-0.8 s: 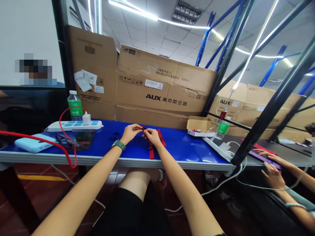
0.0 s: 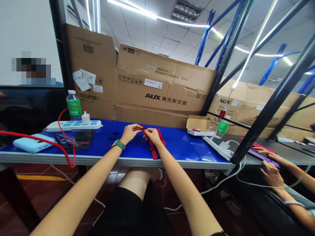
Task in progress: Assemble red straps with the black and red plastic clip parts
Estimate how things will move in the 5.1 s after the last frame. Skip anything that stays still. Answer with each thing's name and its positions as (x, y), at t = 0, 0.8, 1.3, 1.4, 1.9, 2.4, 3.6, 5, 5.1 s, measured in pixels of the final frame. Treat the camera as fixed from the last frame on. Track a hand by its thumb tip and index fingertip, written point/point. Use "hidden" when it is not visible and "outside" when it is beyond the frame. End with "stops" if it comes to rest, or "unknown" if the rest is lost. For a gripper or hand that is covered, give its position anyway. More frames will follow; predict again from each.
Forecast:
red strap with black slider: (153, 149) (149, 146) (143, 142) (144, 142) (148, 141) (147, 137) (143, 130) stops
left hand: (143, 131)/(142, 129) (143, 132)/(143, 130) (139, 128)/(142, 128) (140, 129)/(143, 128) (150, 146)/(146, 141) (145, 140)/(145, 138) (140, 128)/(143, 126) (142, 131)/(145, 130) (142, 130)/(145, 129)
right hand: (144, 130)/(143, 134) (143, 129)/(143, 129) (142, 133)/(142, 132) (142, 132)/(142, 131) (152, 130)/(151, 130) (152, 131)/(151, 127) (145, 129)/(144, 128) (145, 132)/(143, 133) (146, 131)/(144, 132)

